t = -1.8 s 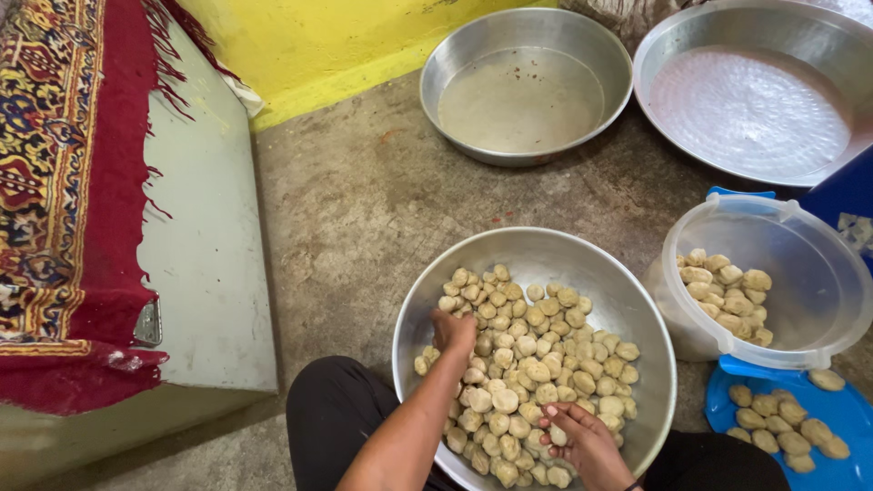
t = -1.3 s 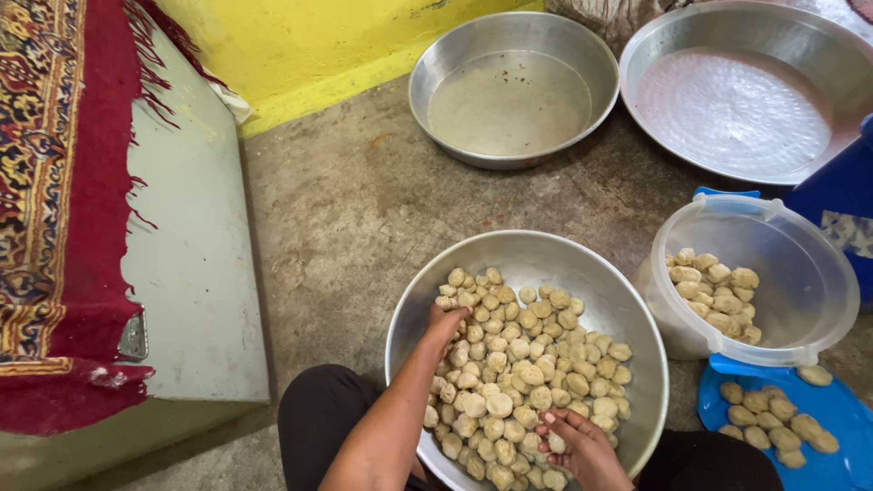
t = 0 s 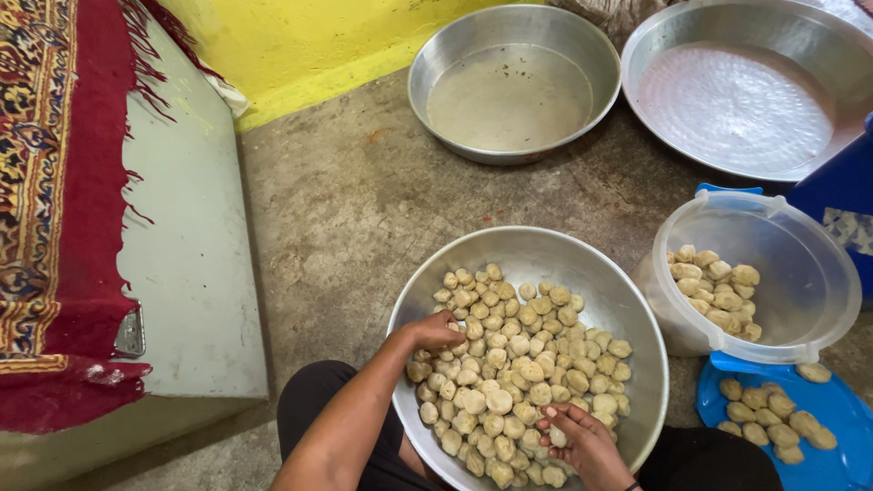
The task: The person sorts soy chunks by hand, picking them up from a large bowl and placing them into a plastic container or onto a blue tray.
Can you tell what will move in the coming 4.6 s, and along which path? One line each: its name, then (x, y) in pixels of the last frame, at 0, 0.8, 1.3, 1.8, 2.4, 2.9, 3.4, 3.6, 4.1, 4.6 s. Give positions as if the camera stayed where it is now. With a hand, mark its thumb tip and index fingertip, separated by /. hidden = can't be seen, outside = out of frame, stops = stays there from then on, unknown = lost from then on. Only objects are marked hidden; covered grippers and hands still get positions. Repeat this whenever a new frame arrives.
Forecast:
round beige soy chunk: (557, 436) (559, 437) (557, 437) (564, 419) (570, 425) (554, 431) (635, 352) (771, 277) hidden hidden
handful of soy chunks: hidden (460, 328) (468, 343) (478, 360) (472, 355) (513, 393) (528, 402) (530, 398) (523, 407) (520, 421)
few beige soy chunks: hidden hidden hidden hidden hidden hidden hidden hidden (544, 401) (603, 394)
left hand: (461, 341)/(454, 324) (474, 353)/(459, 316) (460, 362)/(468, 333) (470, 362)/(487, 346) (473, 361)/(473, 348) (518, 385)/(523, 385) (528, 393)/(540, 382) (528, 385)/(543, 383) (527, 390)/(547, 381) (525, 436)/(526, 413)
right hand: (552, 412)/(544, 414) (554, 412)/(547, 413) (551, 412)/(543, 415) (573, 425)/(564, 399) (571, 426)/(568, 406) (556, 414)/(550, 397) (647, 364)/(642, 352) (758, 297)/(778, 277) (549, 426)/(546, 395) (617, 389)/(593, 381)

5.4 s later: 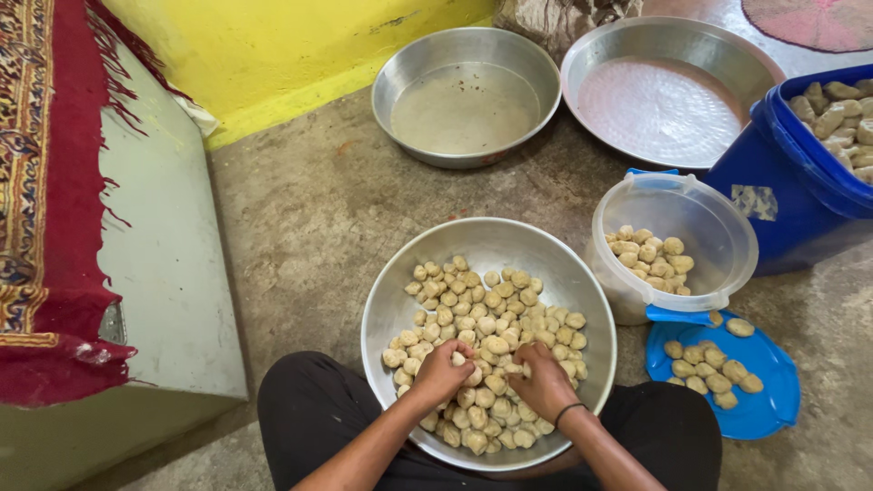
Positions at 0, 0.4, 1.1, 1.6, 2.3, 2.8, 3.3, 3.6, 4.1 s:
handful of soy chunks: (458, 359) (472, 368) (469, 371) (469, 374) (469, 371) (470, 372) (460, 359) (463, 335) (459, 339)
few beige soy chunks: (525, 370) (553, 332) (573, 311) (569, 320) (564, 331) (676, 261) hidden hidden hidden
round beige soy chunk: hidden hidden hidden hidden hidden hidden hidden (508, 386) (530, 340)
left hand: (474, 364)/(469, 355) (484, 381)/(476, 360) (477, 388)/(473, 369) (478, 391)/(471, 372) (477, 386)/(470, 370) (474, 390)/(472, 371) (473, 362)/(471, 362) (455, 321)/(465, 322) (459, 323)/(464, 324)
right hand: (510, 382)/(520, 366) (559, 342)/(560, 330) (580, 324)/(574, 308) (512, 396)/(507, 373) (569, 336)/(559, 316) (655, 252)/(659, 238) (503, 420)/(496, 389) (501, 406)/(492, 381) (530, 340)/(519, 347)

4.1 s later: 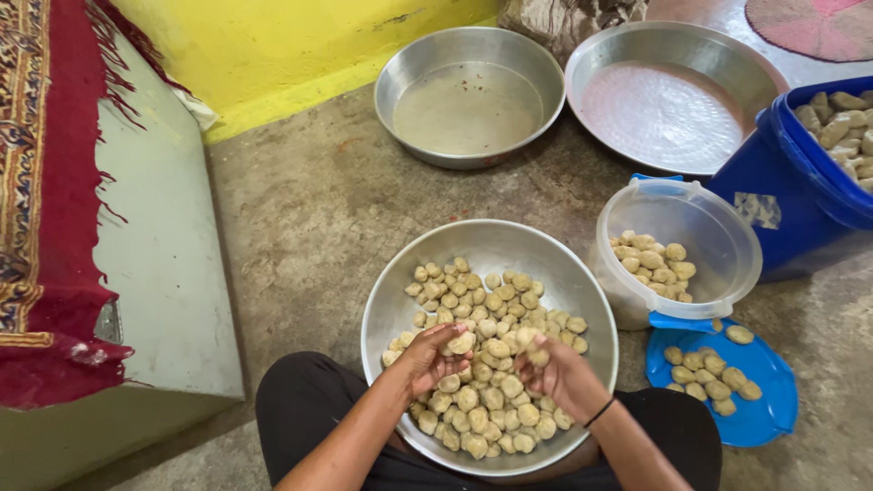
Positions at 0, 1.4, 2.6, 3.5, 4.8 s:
handful of soy chunks: (461, 342) (513, 343) (495, 342) (475, 337) hidden
round beige soy chunk: (532, 344) hidden (554, 357) (571, 371) hidden
left hand: (461, 326)/(466, 327) (502, 321)/(522, 328) (493, 338)/(508, 324) (485, 337)/(490, 329) (424, 328)/(427, 321)
right hand: (533, 344)/(521, 351) (568, 341)/(550, 334) (557, 359)/(541, 336) (547, 366)/(544, 366) (508, 401)/(518, 394)

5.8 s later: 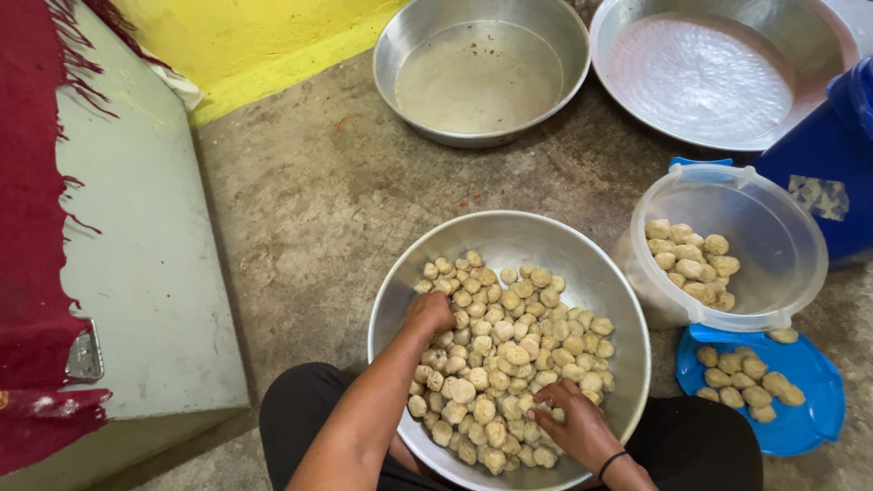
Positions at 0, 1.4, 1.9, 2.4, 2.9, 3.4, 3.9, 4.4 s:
round beige soy chunk: (557, 413) (670, 357) (795, 394) (802, 368) stops
handful of soy chunks: hidden (540, 353) (453, 356) (468, 342) (491, 368) (510, 381) hidden hidden
round beige soy chunk: hidden hidden hidden (827, 412) (566, 371) (521, 356) hidden hidden
left hand: (453, 323)/(443, 311) (559, 368)/(563, 330) (474, 364)/(475, 341) (482, 348)/(482, 334) (491, 332)/(506, 345) (508, 339)/(536, 350) (424, 332)/(411, 321) (491, 330)/(502, 310)
right hand: (531, 416)/(540, 407) (695, 377)/(695, 353) (805, 404)/(816, 386) (841, 389)/(836, 383) (558, 374)/(551, 359) (573, 343)/(562, 331) (554, 358)/(558, 331) (559, 373)/(557, 344)

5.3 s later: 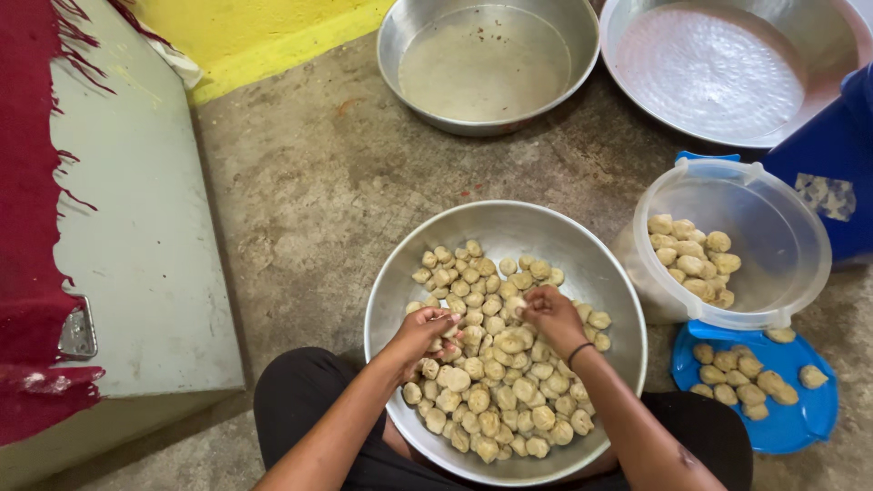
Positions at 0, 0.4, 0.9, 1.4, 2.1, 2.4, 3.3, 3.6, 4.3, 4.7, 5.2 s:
handful of soy chunks: (449, 327) (463, 326) (420, 298) (412, 285) (414, 288) (421, 292) (501, 333) (515, 342) (532, 355) (521, 350) (443, 349)
round beige soy chunk: (517, 306) (508, 309) (490, 283) (476, 263) (451, 278) (470, 282) hidden hidden hidden hidden hidden
round beige soy chunk: hidden hidden hidden hidden hidden hidden hidden hidden (548, 349) (565, 346) (574, 359)
left hand: (457, 314)/(456, 318) (474, 318)/(480, 312) (435, 290)/(437, 289) (421, 274)/(422, 277) (415, 270)/(423, 275) (417, 273)/(427, 271) (481, 306)/(505, 315) (498, 317)/(524, 331) (525, 328)/(549, 332) (509, 323)/(530, 335) (451, 330)/(451, 339)
right hand: (522, 317)/(526, 307) (521, 309)/(512, 296) (481, 289)/(481, 280) (479, 259)/(473, 254) (446, 289)/(453, 273) (480, 290)/(473, 268) (541, 348)/(536, 324) (537, 359)/(536, 340) (544, 361)/(546, 320) (566, 354)/(563, 328) (555, 366)/(556, 349)

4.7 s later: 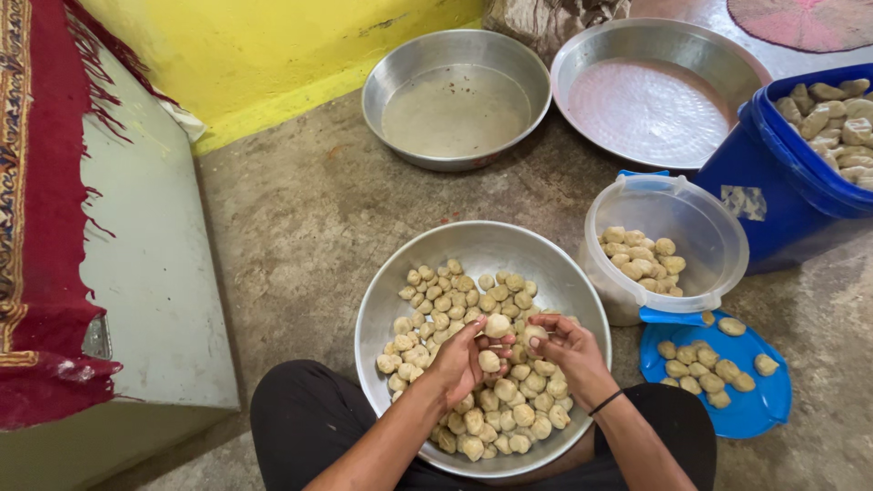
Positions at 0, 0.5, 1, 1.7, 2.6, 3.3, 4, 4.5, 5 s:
handful of soy chunks: (494, 341) (427, 353) (431, 349) (454, 356) (462, 349) (444, 355) (460, 363) (471, 345) (426, 333)
round beige soy chunk: (533, 337) (545, 353) (520, 364) (539, 324) (520, 340) hidden hidden hidden hidden
left hand: (481, 317)/(501, 328) (434, 334)/(434, 344) (451, 346)/(444, 354) (470, 366)/(466, 359) (482, 350)/(484, 336) (463, 358)/(459, 350) (480, 362)/(475, 366) (487, 349)/(486, 346) (432, 334)/(433, 335)
right hand: (534, 343)/(531, 322) (529, 361)/(530, 346) (519, 371)/(526, 358) (547, 332)/(537, 318) (521, 346)/(511, 328) (533, 369)/(517, 343) (535, 342)/(514, 348) (524, 346)/(515, 336) (497, 373)/(462, 348)

